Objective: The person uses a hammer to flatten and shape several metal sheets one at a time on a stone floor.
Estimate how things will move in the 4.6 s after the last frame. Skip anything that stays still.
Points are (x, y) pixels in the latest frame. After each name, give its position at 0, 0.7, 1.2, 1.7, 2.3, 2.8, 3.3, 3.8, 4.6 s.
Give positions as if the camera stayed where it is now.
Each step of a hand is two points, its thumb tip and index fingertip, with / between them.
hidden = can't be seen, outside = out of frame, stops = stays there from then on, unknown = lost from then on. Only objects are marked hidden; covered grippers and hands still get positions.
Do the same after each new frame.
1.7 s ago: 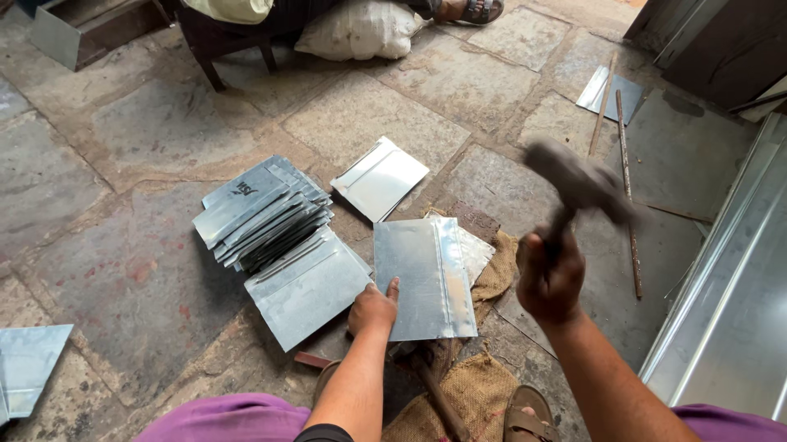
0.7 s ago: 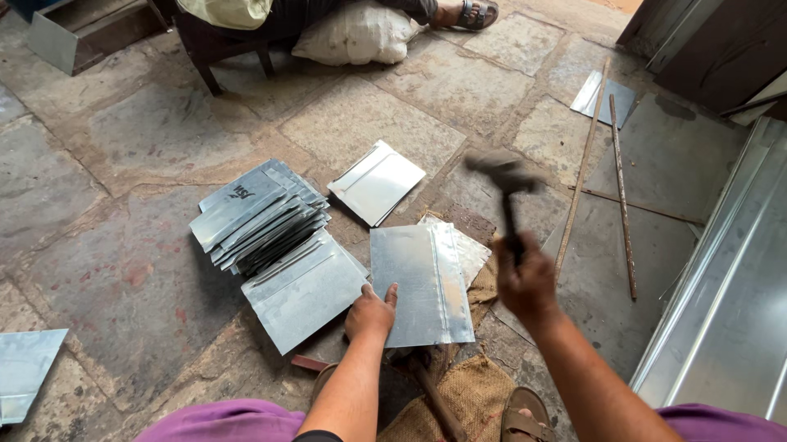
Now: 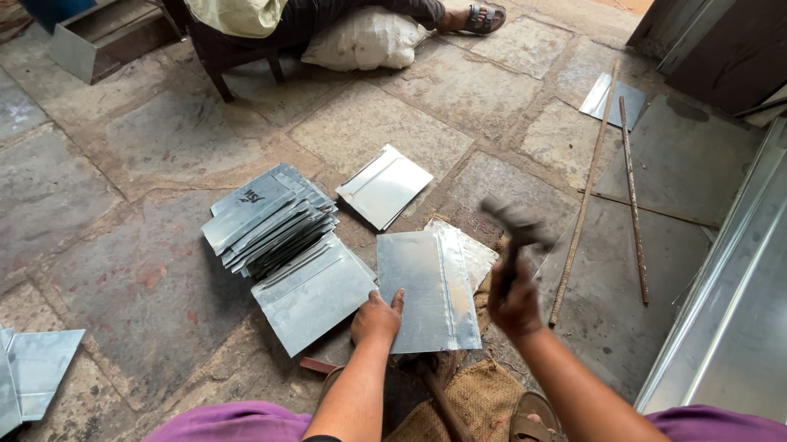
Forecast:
ball-peen hammer: (513, 249) (466, 253) (466, 248) (466, 247) (461, 236) (477, 259) (442, 288) (464, 279) (456, 285)
creased metal sheet: (427, 291) (423, 293) (424, 293) (423, 295) (423, 295) (414, 294) (347, 278) outside hidden
left hand: (401, 292)/(376, 300) (399, 292)/(374, 303) (399, 295)/(374, 303) (399, 296)/(374, 305) (398, 296)/(373, 307) (378, 287)/(364, 297) (296, 273)/(306, 281) (23, 337)/(44, 340) (273, 306)/(278, 321)
right hand: (493, 269)/(494, 271) (475, 278)/(478, 281) (476, 274)/(480, 278) (474, 275)/(477, 282) (466, 266)/(470, 272) (473, 269)/(483, 284) (439, 300)/(459, 313) (456, 288)/(481, 306) (491, 259)/(482, 259)

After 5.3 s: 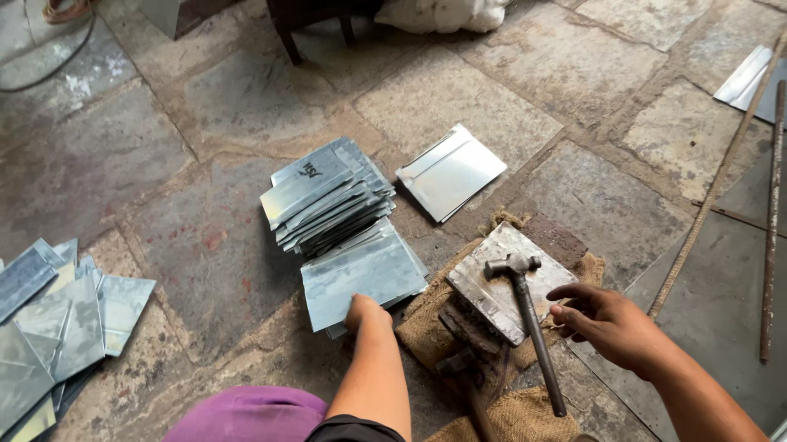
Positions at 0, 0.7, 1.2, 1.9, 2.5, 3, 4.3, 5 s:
ball-peen hammer: (526, 307) (526, 307) (526, 307) (526, 307) (524, 290) (599, 245) (635, 366) (584, 340)
creased metal sheet: (362, 280) (417, 240) (517, 300) (464, 273) (441, 259) (449, 266) (463, 265) (468, 271)
left hand: (356, 296)/(364, 308) (361, 196)/(361, 211) (451, 234)/(455, 247) (423, 251)/(402, 259) (414, 256)/(393, 256) (423, 268)/(399, 269) (447, 271)/(411, 266) (451, 272)/(414, 266)
right hand: (550, 305)/(550, 301) (547, 298)/(542, 285) (567, 295)/(539, 299) (541, 298)/(541, 300) (525, 308)/(528, 319) (578, 296)/(583, 299) (600, 356)/(597, 336) (585, 361)/(585, 359)

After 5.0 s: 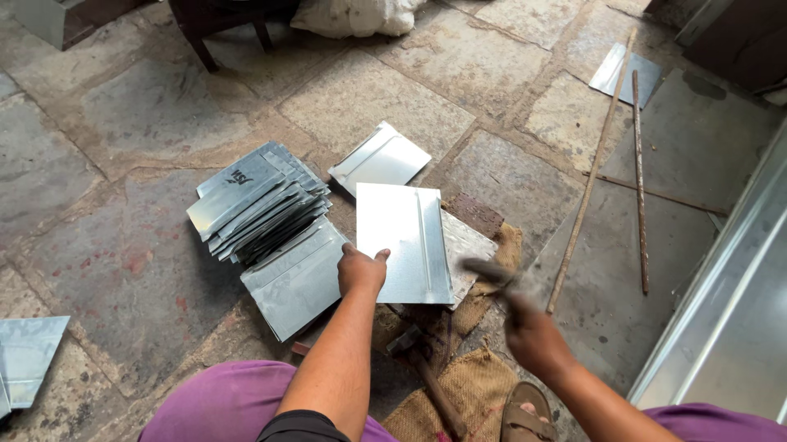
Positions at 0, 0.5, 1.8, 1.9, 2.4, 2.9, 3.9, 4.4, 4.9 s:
ball-peen hammer: (505, 292) (624, 283) (520, 292) (474, 285) (515, 282) (600, 288) (489, 244) (464, 267) (473, 268)
creased metal sheet: (402, 243) (401, 249) (404, 257) (405, 253) (403, 265) (401, 270) (398, 275) stops
left hand: (388, 252)/(352, 252) (385, 256)/(350, 256) (387, 261)/(352, 258) (386, 259)/(352, 257) (385, 265)/(352, 266) (383, 269)/(348, 265) (378, 274)/(346, 274) (372, 273)/(345, 270) (369, 278)/(346, 277)
right hand: (509, 311)/(509, 309) (555, 263)/(560, 263) (501, 287)/(488, 270) (492, 316)/(482, 302) (499, 283)/(491, 278) (535, 256)/(526, 262) (493, 268)/(487, 270) (485, 292)/(479, 285) (490, 297)/(483, 292)

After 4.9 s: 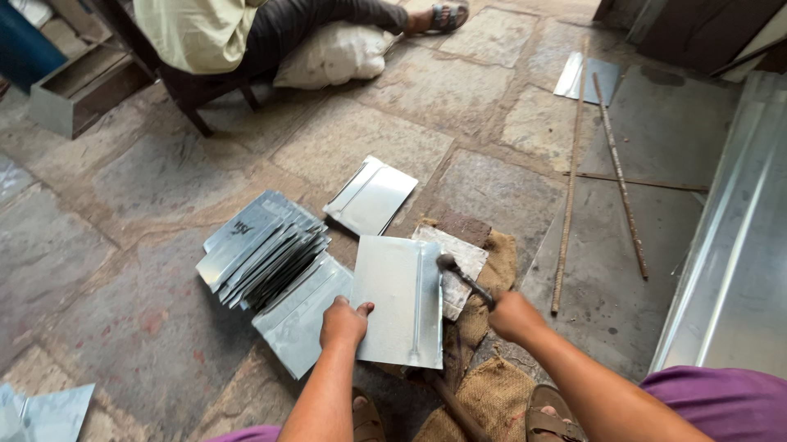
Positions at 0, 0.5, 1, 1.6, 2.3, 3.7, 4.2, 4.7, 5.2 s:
ball-peen hammer: (469, 280) (532, 264) (503, 223) (510, 205) (480, 247) (492, 204) (482, 218) (472, 241) (467, 266)
left hand: (372, 305)/(349, 308) (380, 317)/(346, 312) (385, 325)/(341, 291) (391, 342)/(356, 291) (393, 341)/(354, 295) (398, 339)/(355, 293) stops
right hand: (491, 306)/(484, 303) (491, 252)/(484, 249) (482, 246)/(483, 244) (498, 234)/(497, 231) (476, 265)/(478, 275) (492, 233)/(492, 244) (483, 243)/(489, 251) (479, 266)/(483, 276) (477, 291)/(484, 296)

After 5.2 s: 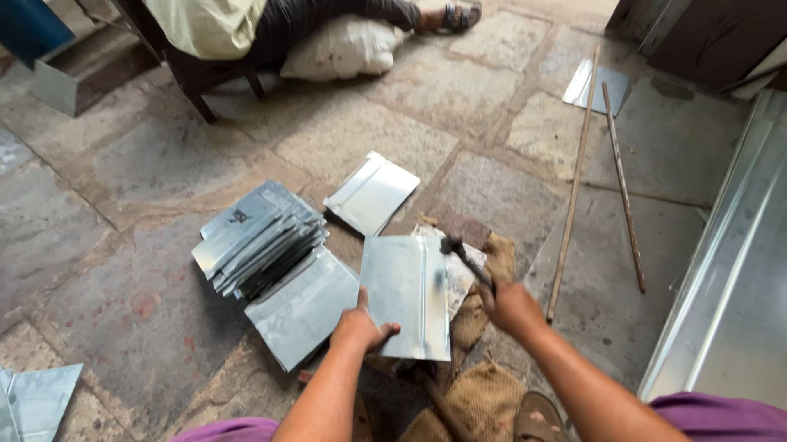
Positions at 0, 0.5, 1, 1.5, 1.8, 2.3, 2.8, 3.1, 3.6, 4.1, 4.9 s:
ball-peen hammer: (471, 265) (470, 273) (491, 254) (523, 228) (483, 247) (466, 275) (490, 260) (484, 226) (486, 244) (474, 271) (522, 206)
creased metal sheet: (406, 296) (407, 292) (407, 290) (406, 289) (407, 283) (406, 289) (408, 284) (408, 283) stops
left hand: (400, 329)/(356, 284) (404, 324)/(359, 282) (404, 322)/(359, 282) (404, 320)/(358, 280) (405, 315)/(358, 277) (403, 315)/(356, 279) (409, 327)/(357, 280) (410, 325)/(357, 280) (411, 319)/(356, 277) stops
right hand: (480, 291)/(487, 297) (481, 290)/(489, 291) (485, 272)/(488, 281) (502, 252)/(504, 255) (490, 277)/(488, 282) (476, 297)/(482, 301) (484, 276)/(488, 285) (490, 261)/(487, 265) (488, 259)/(500, 266) (478, 287)/(495, 300) (521, 244)/(518, 254)

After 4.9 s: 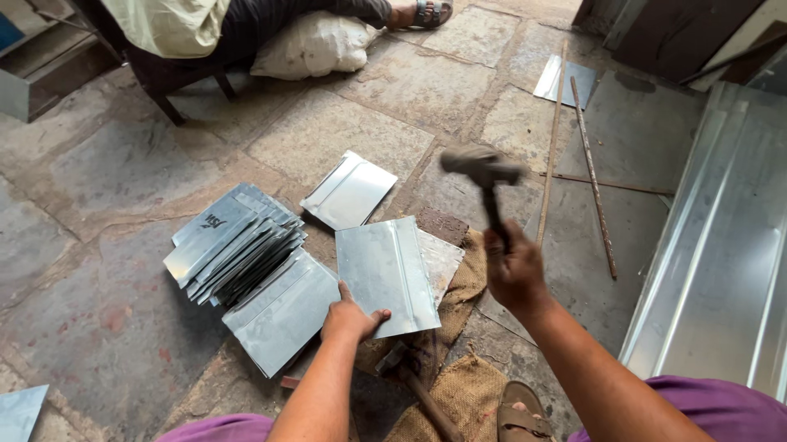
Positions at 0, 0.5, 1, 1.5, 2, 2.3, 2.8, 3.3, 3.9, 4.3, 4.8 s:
ball-peen hammer: (489, 199) (468, 228) (457, 244) (458, 255) (448, 275) (490, 225) (466, 227) (463, 238) (474, 242) (459, 284) (462, 300)
creased metal sheet: (386, 276) (386, 273) (380, 268) (380, 267) (381, 268) (384, 262) (379, 258) (380, 260) (387, 257) (380, 256) (376, 265)
left hand: (391, 313)/(334, 280) (391, 308)/(333, 279) (386, 307)/(339, 278) (386, 303)/(337, 278) (386, 297)/(336, 274) (388, 296)/(341, 273) (384, 290)/(334, 269) (383, 290)/(337, 270) (389, 288)/(347, 265) (384, 286)/(343, 264) (381, 294)/(330, 274)
right hand: (491, 235)/(489, 246) (474, 250)/(477, 263) (464, 263)/(467, 260) (465, 275)/(473, 277) (460, 295)/(469, 301) (485, 256)/(486, 257) (473, 264)/(475, 270) (473, 274)/(477, 279) (484, 281)/(481, 284) (475, 304)/(483, 297) (478, 319)/(487, 319)

